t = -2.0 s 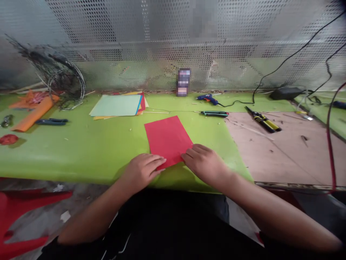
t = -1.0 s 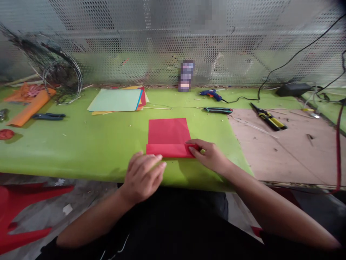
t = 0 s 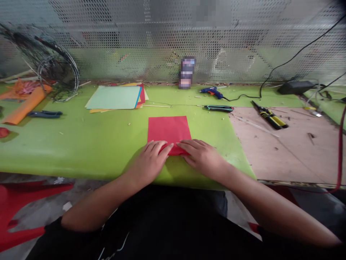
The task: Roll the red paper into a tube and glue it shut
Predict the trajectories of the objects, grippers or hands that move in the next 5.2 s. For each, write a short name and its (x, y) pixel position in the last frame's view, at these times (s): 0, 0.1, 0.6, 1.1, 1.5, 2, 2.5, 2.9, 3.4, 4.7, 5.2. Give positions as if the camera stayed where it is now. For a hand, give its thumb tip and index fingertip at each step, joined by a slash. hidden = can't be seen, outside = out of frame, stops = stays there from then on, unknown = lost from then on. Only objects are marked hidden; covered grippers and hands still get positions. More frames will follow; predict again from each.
red paper sheet: (169, 136) (169, 136) (169, 132) (169, 130) (170, 129) (170, 129) (170, 130) (172, 123) (172, 127) (166, 121) (170, 126)
left hand: (166, 155)/(172, 145) (166, 156)/(172, 146) (178, 149)/(172, 141) (170, 150)/(170, 139) (170, 150)/(171, 138) (170, 148)/(172, 137) (167, 149)/(168, 143) (157, 133)/(166, 127) (162, 143)/(162, 139) (169, 133)/(167, 131) (168, 140)/(166, 138)
right hand: (184, 154)/(177, 146) (184, 154)/(177, 146) (180, 148)/(176, 144) (180, 140)/(174, 139) (181, 140)/(174, 139) (178, 144)/(174, 139) (180, 147)/(176, 142) (181, 138)/(179, 130) (183, 144)/(185, 143) (179, 134)/(188, 107) (184, 131)/(201, 98)

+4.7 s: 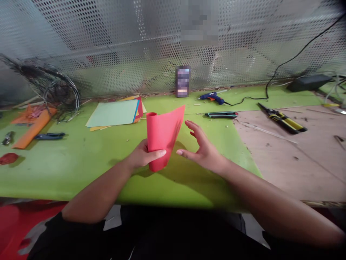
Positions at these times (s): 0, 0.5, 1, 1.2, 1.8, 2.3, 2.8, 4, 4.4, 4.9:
red paper sheet: (162, 137) (166, 143) (176, 153) (178, 150) (175, 150) (172, 146) (172, 151) (172, 137) (172, 133) (175, 134)
left hand: (166, 152)/(165, 147) (165, 160)/(163, 157) (172, 166)/(171, 152) (173, 156)/(172, 148) (175, 160)/(170, 150) (157, 150)/(155, 148) (166, 163)/(167, 153) (165, 155)/(166, 151) (160, 152)/(162, 148) (172, 155)/(170, 151)
right hand: (177, 152)/(184, 121) (181, 150)/(196, 113) (185, 154)/(192, 155) (185, 151)/(193, 153) (185, 151)/(189, 153) (190, 146)/(191, 145) (186, 146)/(195, 150) (183, 153)/(179, 151) (179, 153)/(178, 143) (183, 155)/(182, 151)

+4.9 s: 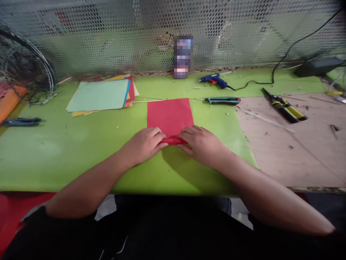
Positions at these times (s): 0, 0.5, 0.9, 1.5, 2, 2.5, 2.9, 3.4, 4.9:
left hand: (167, 144)/(165, 140) (165, 146)/(166, 143) (166, 150)/(164, 147) (164, 143)/(165, 143) (163, 141)/(165, 143) (164, 145)/(165, 141) (165, 144)/(165, 141) (165, 145)/(166, 143) (161, 140)/(164, 138)
right hand: (178, 144)/(178, 140) (182, 146)/(183, 145) (182, 145)/(184, 146) (181, 141)/(180, 142) (180, 140)/(179, 142) (180, 141)/(177, 140) (179, 142)/(177, 140) (179, 143)/(177, 141) (178, 139)/(176, 136)

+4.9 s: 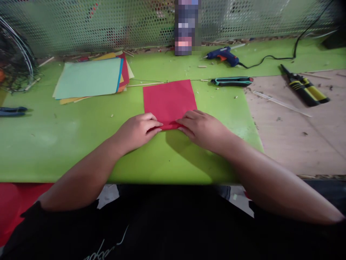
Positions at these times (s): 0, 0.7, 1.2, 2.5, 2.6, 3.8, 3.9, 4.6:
left hand: (160, 129)/(163, 127) (160, 129)/(164, 122) (160, 125)/(162, 121) (159, 124)/(160, 119) stops
right hand: (179, 128)/(177, 125) (178, 127)/(178, 122) (179, 121)/(178, 120) (182, 119)/(179, 117) (183, 119)/(179, 117) (182, 121)/(180, 120) (181, 122)/(178, 118) (184, 122)/(178, 116)

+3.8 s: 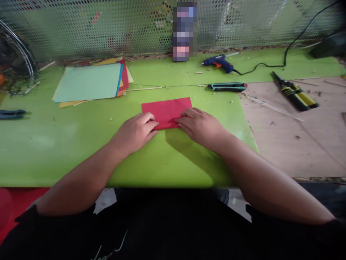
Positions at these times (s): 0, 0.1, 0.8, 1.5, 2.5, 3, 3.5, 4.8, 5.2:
red paper sheet: (167, 114) (167, 114) (167, 116) (168, 119) (168, 121) (168, 120) (171, 116) (166, 110) (170, 106)
left hand: (157, 131)/(158, 125) (156, 129)/(157, 124) (154, 128)/(156, 123) (154, 128)/(155, 124) (153, 127)/(156, 123) (154, 125)/(157, 120) (154, 123)/(157, 118) (184, 111)/(176, 120) (191, 107)/(181, 111)
right hand: (180, 124)/(178, 124) (179, 126)/(176, 122) (182, 125)/(176, 119) (183, 125)/(180, 121) (185, 124)/(181, 121) (185, 122)/(179, 117) (187, 117)/(181, 109) (162, 111)/(162, 86) (178, 115)/(159, 68)

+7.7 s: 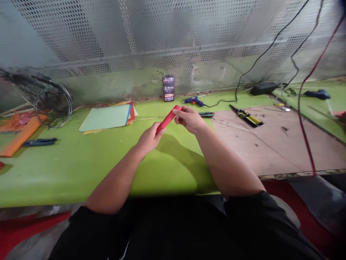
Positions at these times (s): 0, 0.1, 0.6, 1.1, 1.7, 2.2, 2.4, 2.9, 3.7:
red paper sheet: (167, 121) (167, 121) (169, 144) stops
left hand: (164, 129)/(163, 126) (164, 129)/(163, 127) (165, 149)/(163, 148) (160, 154)/(167, 144) (170, 165)/(168, 148) stops
right hand: (170, 109)/(175, 112) (173, 111)/(177, 110) (177, 146)/(175, 144) (176, 145)/(174, 145) (176, 145)/(174, 146) (189, 133)/(185, 127) (203, 119)/(205, 121) (196, 102)/(202, 101) unknown

